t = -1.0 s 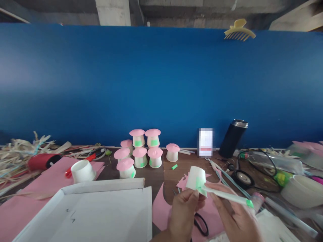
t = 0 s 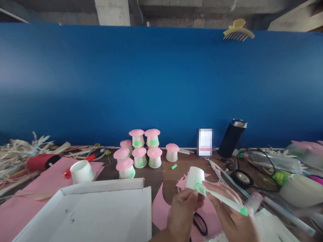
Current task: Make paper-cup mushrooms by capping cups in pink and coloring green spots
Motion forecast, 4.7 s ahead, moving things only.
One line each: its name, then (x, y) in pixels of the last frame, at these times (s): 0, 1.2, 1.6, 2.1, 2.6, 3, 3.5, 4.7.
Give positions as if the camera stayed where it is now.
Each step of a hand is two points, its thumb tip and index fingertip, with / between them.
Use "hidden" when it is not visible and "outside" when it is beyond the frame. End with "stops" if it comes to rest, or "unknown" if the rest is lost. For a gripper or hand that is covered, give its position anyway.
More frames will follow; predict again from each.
green marker with white barrel: (222, 198) (224, 198) (226, 198) (225, 196) (232, 197) (229, 197) (222, 197) (221, 195)
right hand: (210, 197)/(205, 185) (211, 198)/(206, 186) (212, 198)/(206, 187) (211, 197)/(207, 187) (216, 196)/(212, 184) (213, 197)/(209, 185) stops

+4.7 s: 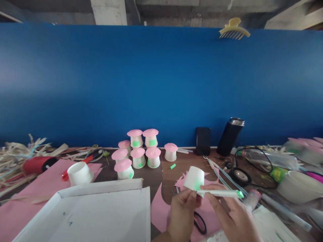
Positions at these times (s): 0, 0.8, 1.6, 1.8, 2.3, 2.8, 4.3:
green marker with white barrel: (220, 194) (224, 193) stops
left hand: (197, 189)/(203, 203) (199, 191)/(204, 206) (201, 195)/(206, 208) (200, 194)/(207, 206) (201, 195)/(206, 205) (200, 191)/(206, 202) (200, 190)/(206, 201)
right hand: (210, 197)/(206, 190) (211, 194)/(206, 182) (211, 193)/(207, 181) (212, 194)/(207, 182) stops

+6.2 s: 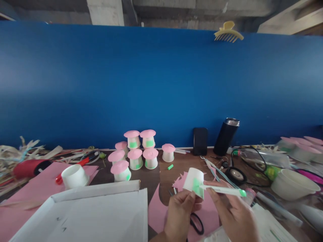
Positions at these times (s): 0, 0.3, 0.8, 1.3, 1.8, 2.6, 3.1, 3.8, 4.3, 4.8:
left hand: (196, 189)/(201, 199) (195, 190)/(201, 198) (194, 189)/(201, 196) (194, 189)/(200, 195) (194, 189)/(200, 196) (193, 189)/(199, 195) (193, 188)/(199, 195) (192, 188)/(197, 195) stops

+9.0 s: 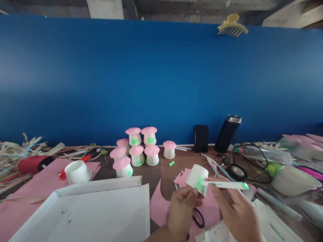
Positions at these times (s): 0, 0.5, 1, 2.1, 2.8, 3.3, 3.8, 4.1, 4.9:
green marker with white barrel: (225, 185) (224, 186) (224, 183) (227, 185) (229, 186) (224, 187) (220, 190) (216, 190) (221, 190)
left hand: (199, 186)/(204, 197) (199, 186)/(205, 198) (199, 186)/(205, 198) (199, 186)/(205, 197) (188, 183)/(190, 184) (187, 182)/(191, 185) (191, 184)/(195, 185) (190, 183)/(192, 183) (189, 184)/(189, 182)
right hand: (212, 189)/(210, 181) (211, 188)/(209, 180) (212, 188)/(210, 181) (213, 188)/(212, 179) (215, 187)/(212, 177) (212, 189)/(210, 179) (208, 193)/(205, 184) (206, 195)/(204, 187) (208, 192)/(204, 182)

